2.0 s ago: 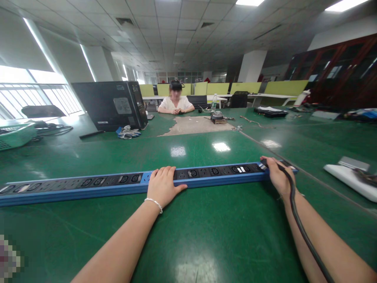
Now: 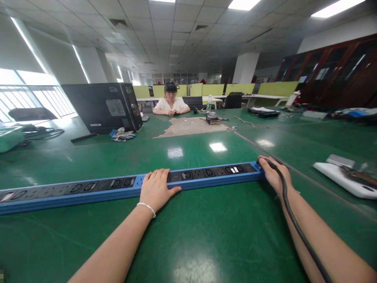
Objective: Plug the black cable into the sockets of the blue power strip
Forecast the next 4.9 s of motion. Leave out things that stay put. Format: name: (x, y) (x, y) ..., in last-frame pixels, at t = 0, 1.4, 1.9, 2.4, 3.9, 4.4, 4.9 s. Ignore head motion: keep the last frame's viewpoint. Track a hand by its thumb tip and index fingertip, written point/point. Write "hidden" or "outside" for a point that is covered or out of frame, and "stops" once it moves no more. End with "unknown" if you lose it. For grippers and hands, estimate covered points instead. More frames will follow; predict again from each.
black power cable with plug: (291, 215) (287, 209) (291, 215) (280, 218) (244, 223) (239, 228) (239, 227)
right hand: (261, 160)/(257, 159) (262, 164)/(260, 160) (263, 159)/(261, 155) (250, 164)/(247, 161) (220, 167)/(216, 163) stops

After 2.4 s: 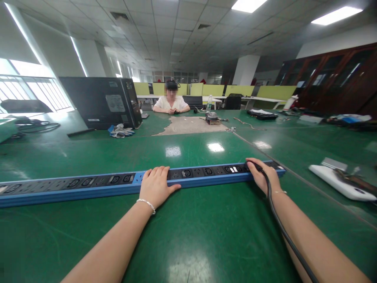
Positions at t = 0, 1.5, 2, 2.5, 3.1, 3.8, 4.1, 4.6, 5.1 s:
black power cable with plug: (276, 217) (242, 221) (237, 226) (237, 224) (225, 226) (183, 230) (182, 227) (177, 226) (175, 227)
left hand: (179, 184)/(170, 168) (179, 184)/(171, 168) (179, 184)/(170, 168) (179, 184)/(170, 168) (179, 185)/(170, 168) (173, 181)/(171, 168) (173, 181)/(170, 164) (171, 179)/(171, 163) (174, 179)/(180, 166)
right hand: (249, 164)/(246, 160) (220, 166)/(216, 162) (219, 168)/(216, 163) (218, 167)/(218, 163) (199, 163)/(196, 160) (175, 165)/(176, 167) (176, 166)/(178, 167) (173, 172)/(175, 168) (183, 188)/(178, 168)

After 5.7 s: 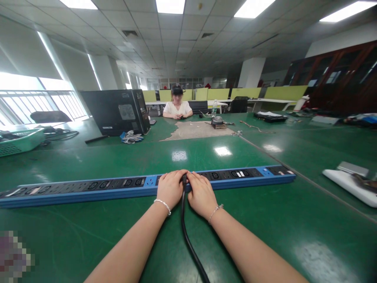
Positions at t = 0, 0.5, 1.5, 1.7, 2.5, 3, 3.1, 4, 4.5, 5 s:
black power cable with plug: (183, 225) (183, 225) (139, 236) (139, 238) (100, 245) (101, 244) (101, 245) (96, 241) (98, 242) (109, 241)
left hand: (183, 179)/(188, 173) (177, 169)/(176, 161) (153, 183)/(154, 174) (153, 183)/(154, 174) (112, 176)/(112, 170) (115, 180)/(115, 173) (115, 181)/(116, 174) (118, 184)/(120, 176) (118, 185)/(120, 176) (132, 176)/(133, 168)

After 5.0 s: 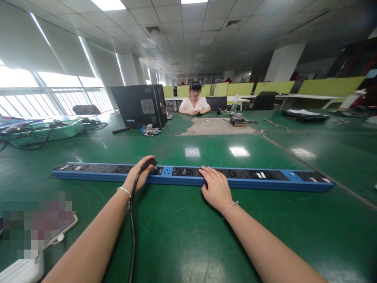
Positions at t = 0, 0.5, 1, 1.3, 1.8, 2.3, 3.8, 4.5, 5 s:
black power cable with plug: (131, 217) (143, 220) (146, 220) (145, 222) (146, 222) (177, 218) (191, 221) (194, 220) (195, 222)
left hand: (152, 164)/(152, 157) (164, 169)/(166, 162) (166, 169)/(168, 163) (168, 172)/(171, 166) (167, 170)/(169, 164) (197, 170)/(198, 164) (195, 178)/(196, 164) (195, 173)/(195, 167) (196, 177)/(194, 167)

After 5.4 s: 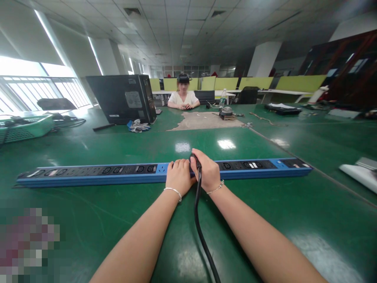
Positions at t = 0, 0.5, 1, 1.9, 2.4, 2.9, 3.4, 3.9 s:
black power cable with plug: (197, 216) (270, 217) (256, 220) (296, 220) (305, 223) (299, 223) (306, 222) (314, 222)
right hand: (193, 160)/(191, 153) (244, 155)/(240, 153) (238, 162)/(234, 157) (276, 154)/(269, 150) (273, 157)/(269, 154) (268, 161)/(265, 157) unknown

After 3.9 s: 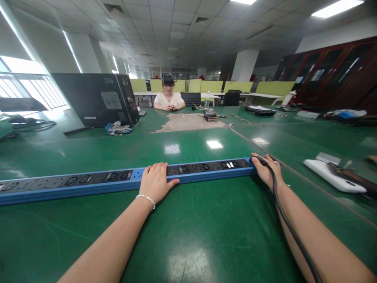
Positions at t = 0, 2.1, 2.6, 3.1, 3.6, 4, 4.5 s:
black power cable with plug: (283, 215) (276, 215) (244, 217) (234, 221) (235, 219) (231, 219) (193, 220)
right hand: (254, 158)/(250, 155) (254, 155)/(248, 151) (218, 158)/(215, 156) (215, 163)/(212, 158) (215, 162)/(214, 157) (206, 161)/(206, 153) (173, 161)/(172, 161)

